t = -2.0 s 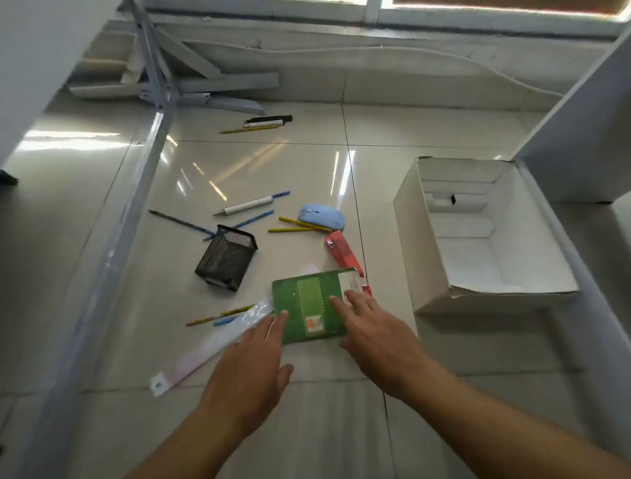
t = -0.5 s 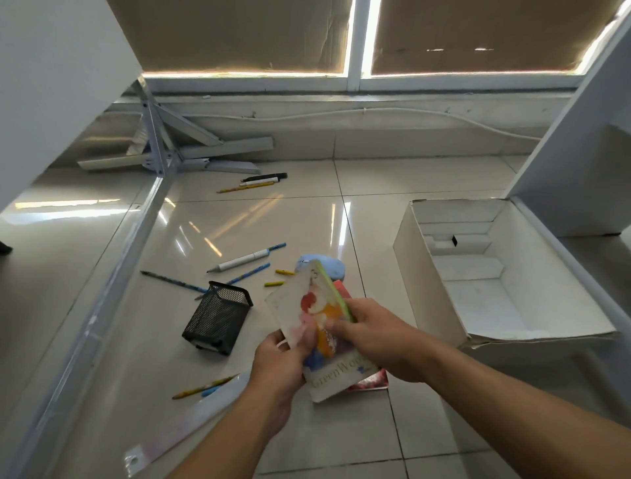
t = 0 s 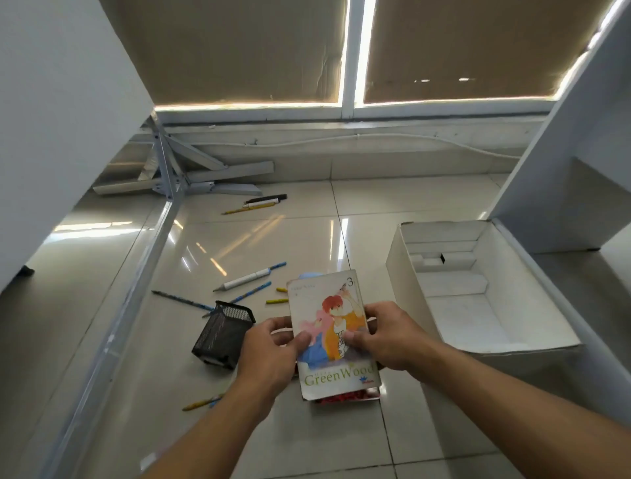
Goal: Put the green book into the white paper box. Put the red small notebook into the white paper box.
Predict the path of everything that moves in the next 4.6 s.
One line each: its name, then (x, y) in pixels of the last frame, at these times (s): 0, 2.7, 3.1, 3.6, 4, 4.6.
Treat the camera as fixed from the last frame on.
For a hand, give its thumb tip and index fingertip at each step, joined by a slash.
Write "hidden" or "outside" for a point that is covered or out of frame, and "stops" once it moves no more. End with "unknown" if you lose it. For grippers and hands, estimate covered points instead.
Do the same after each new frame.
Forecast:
green book with illustrated cover: (332, 334) (423, 243) (424, 249) (426, 241) stops
small red patterned notebook: (345, 396) (345, 396) (345, 396) (345, 396) (339, 390) (331, 357)
left hand: (309, 334)/(299, 322) (413, 243)/(406, 206) (405, 258)/(393, 227) (341, 340)/(341, 337) (335, 402)/(333, 356) (330, 367)/(336, 334)
right hand: (342, 331)/(344, 326) (436, 259)/(431, 246) (444, 257)/(453, 243) (352, 327)/(346, 319) (353, 398)/(341, 361) (345, 368)/(349, 354)

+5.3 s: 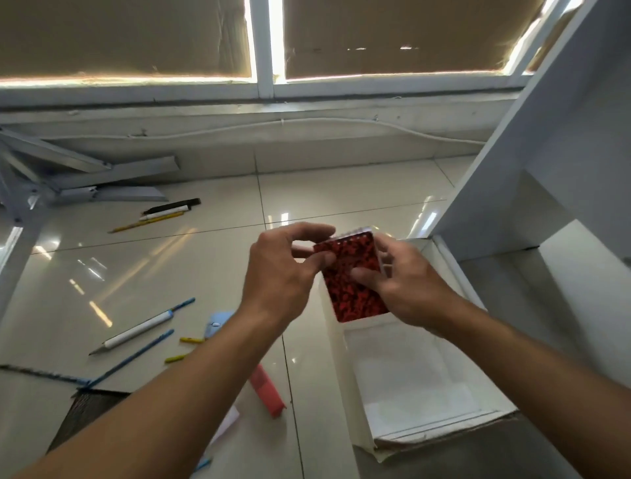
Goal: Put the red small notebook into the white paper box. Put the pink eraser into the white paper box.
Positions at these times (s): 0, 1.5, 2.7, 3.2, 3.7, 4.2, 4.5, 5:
small red patterned notebook: (353, 277) (403, 273) (397, 275) (398, 282) stops
pink stapler-shaped eraser: (266, 389) (266, 389) (266, 389) (266, 389) (240, 367) (259, 306) (362, 253) (423, 332)
left hand: (334, 256)/(334, 228) (414, 299)/(403, 272) (389, 280)/(389, 283) (309, 232)/(312, 231) (227, 391)/(222, 369) (248, 275)/(238, 264) (383, 220)/(344, 203) (428, 329)/(430, 337)
right hand: (353, 266)/(347, 246) (412, 276)/(419, 248) (414, 276)/(416, 284) (322, 215)/(320, 221) (244, 383)/(244, 388) (247, 309)/(257, 321) (354, 261)/(354, 251) (436, 332)/(433, 338)

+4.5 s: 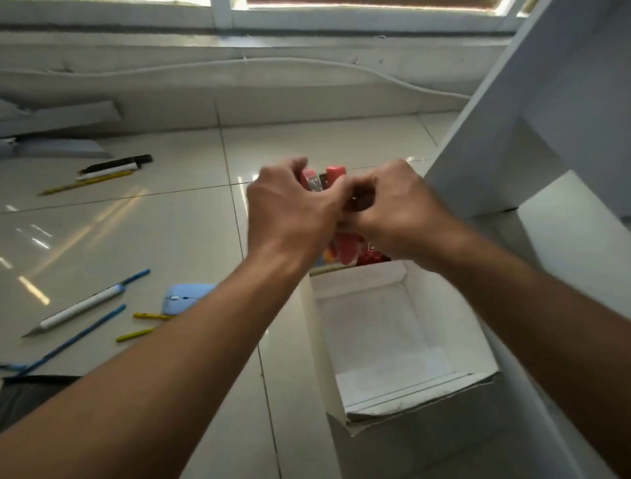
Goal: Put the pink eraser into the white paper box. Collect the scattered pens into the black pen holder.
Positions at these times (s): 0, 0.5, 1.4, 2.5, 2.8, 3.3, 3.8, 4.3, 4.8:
pink stapler-shaped eraser: (335, 212) (401, 298) (403, 298) hidden hidden (345, 315) hidden hidden hidden
black mesh pen holder: (30, 395) (30, 395) (30, 395) (56, 396) (46, 386) (43, 362) (50, 390) (40, 379) (27, 353)
pair of yellow pencils: (144, 325) (144, 325) (144, 325) (144, 325) (144, 325) (144, 325) (132, 329) (80, 286) outside
left hand: (359, 171)/(314, 152) (406, 295)/(408, 302) (410, 307)/(427, 309) (60, 418)/(9, 400) (56, 401)/(2, 388) (56, 383)/outside (73, 406)/outside (61, 393)/outside (45, 372)/outside
right hand: (326, 222)/(326, 210) (414, 297)/(411, 304) (411, 281)/(416, 292) (24, 388)/(62, 385) outside/(73, 350) (150, 309)/(142, 310) (162, 328)/(155, 320) (92, 298)/(98, 305) outside

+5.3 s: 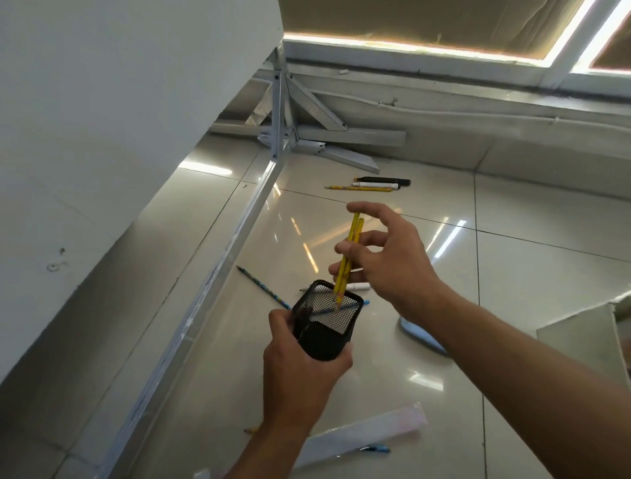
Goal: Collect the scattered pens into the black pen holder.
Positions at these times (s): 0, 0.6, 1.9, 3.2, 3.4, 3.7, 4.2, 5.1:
black mesh pen holder: (326, 320) (333, 331) (269, 341) (298, 271) (301, 261) (310, 243) (302, 271) (317, 248)
pair of yellow pencils: (348, 257) (343, 321) (276, 326) (297, 257) (299, 249) (307, 234) (299, 256) (313, 235)
pair of blue patterned pencils: (340, 307) hidden (317, 318) (341, 282) (354, 236) (335, 158) (317, 237) (320, 227)
left hand: (358, 352)/(309, 314) (363, 359)/(319, 318) (313, 376)/(262, 349) (320, 296)/(290, 262) (323, 286)/(292, 255) (333, 269)/(299, 235) (326, 294)/(293, 260) (340, 271)/(311, 244)
right hand: (345, 249)/(349, 207) (348, 306)/(334, 288) (324, 320)/(317, 314) (363, 295)/(352, 287) (370, 250)/(361, 247) (333, 156)/(336, 144) (313, 238)/(314, 221) (374, 237)/(366, 234)

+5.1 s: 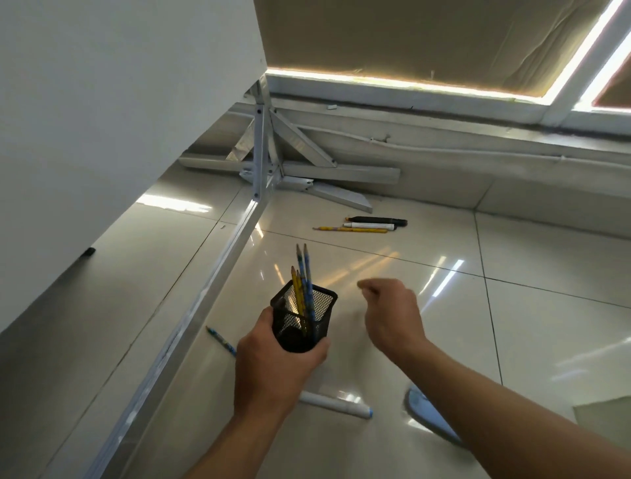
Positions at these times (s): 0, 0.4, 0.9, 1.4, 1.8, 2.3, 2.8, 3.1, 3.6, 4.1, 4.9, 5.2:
black mesh pen holder: (302, 316) (306, 283) (313, 258) (313, 257) (319, 257) (341, 312) (352, 332) (351, 346) (356, 348) (333, 336) (248, 370) (186, 396)
pair of yellow pencils: (298, 294) (302, 263) (308, 240) (308, 239) (313, 240) (335, 288) (345, 308) (342, 319) (331, 306) (319, 292) hidden hidden
pair of blue patterned pencils: (306, 284) (308, 253) (314, 229) (315, 228) (321, 228) (343, 278) (354, 295) (351, 304) (358, 266) (325, 271) (245, 297) (180, 324)
bunch of yellow pencil, white pen and black pen: (367, 225) (367, 225) (354, 229) (354, 237) (363, 271) (404, 272) (395, 288) (421, 301) (384, 296) (332, 311) (242, 340) (177, 364)
dark blue patterned pencil: (222, 341) (222, 341) (222, 341) (222, 341) (222, 341) (222, 341) (222, 341) (222, 341) (222, 341) (222, 341) (222, 341) (251, 377)
left hand: (331, 342)/(295, 306) (334, 303)/(302, 273) (335, 276)/(308, 252) (334, 275)/(307, 252) (339, 280)/(314, 258) (374, 343)/(330, 298) (385, 366)/(340, 312) (382, 383)/(335, 322) (398, 385)/(360, 338) (370, 377)/(330, 333) (283, 410)/(248, 354) (236, 433)/(189, 371)
right hand: (370, 292)/(361, 288) (361, 265)/(369, 263) (356, 260)/(350, 223) (355, 246)/(362, 229) (371, 281)/(369, 281) (391, 261)/(383, 264) (375, 278)/(374, 277) (394, 287)/(396, 280) (356, 282)/(359, 269) (369, 218)/(370, 204) (257, 289)/(263, 317) (254, 367)/(251, 360)

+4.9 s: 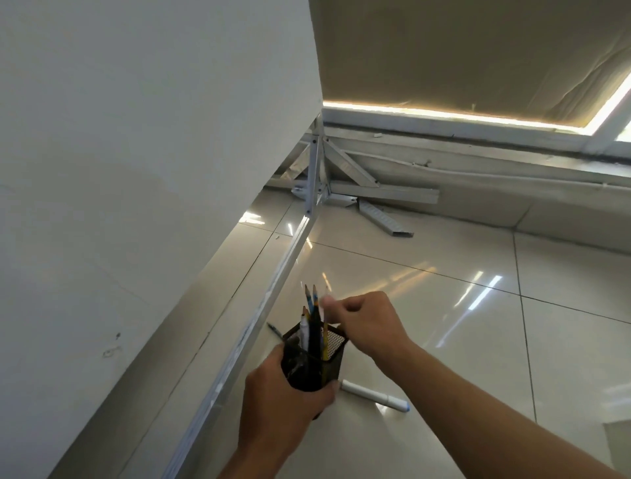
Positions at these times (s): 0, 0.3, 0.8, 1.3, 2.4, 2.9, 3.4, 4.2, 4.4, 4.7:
black mesh pen holder: (314, 358) (266, 373) (265, 387) (307, 358) (319, 375) (326, 384) (331, 391) (294, 387) (282, 393) (285, 408)
pair of blue patterned pencils: (312, 300) (260, 318) (257, 330) (298, 309) (309, 325) (318, 329) (324, 337) (286, 333) (272, 337) (277, 351)
bunch of yellow pencil, white pen and black pen: (314, 334) (266, 348) (267, 364) (305, 334) (315, 352) (325, 357) (329, 364) (289, 354) (276, 360) (281, 375)
dark blue patterned pencil: (276, 332) (310, 366) (292, 341) (350, 352) (386, 289) (362, 312) (357, 331) (316, 333) (305, 337) (308, 353)
thick white pen: (374, 396) (374, 396) (374, 396) (374, 396) (381, 317) (346, 347) (344, 374) (307, 359) (295, 363) (299, 378)
left hand: (342, 391)/(313, 345) (304, 405)/(266, 355) (305, 416)/(266, 366) (334, 379)/(299, 354) (346, 401)/(307, 371) (355, 411)/(314, 378) (359, 423)/(317, 384) (328, 408)/(284, 370) (316, 412)/(272, 375) (317, 428)/(276, 390)
right hand: (322, 295)/(325, 317) (311, 357)/(308, 352) (311, 362)/(305, 360) (369, 372)/(368, 361) (381, 316)/(382, 310) (341, 352)/(352, 356) (345, 342)/(351, 353) (363, 343)/(358, 361) (334, 476)/(334, 477) outside

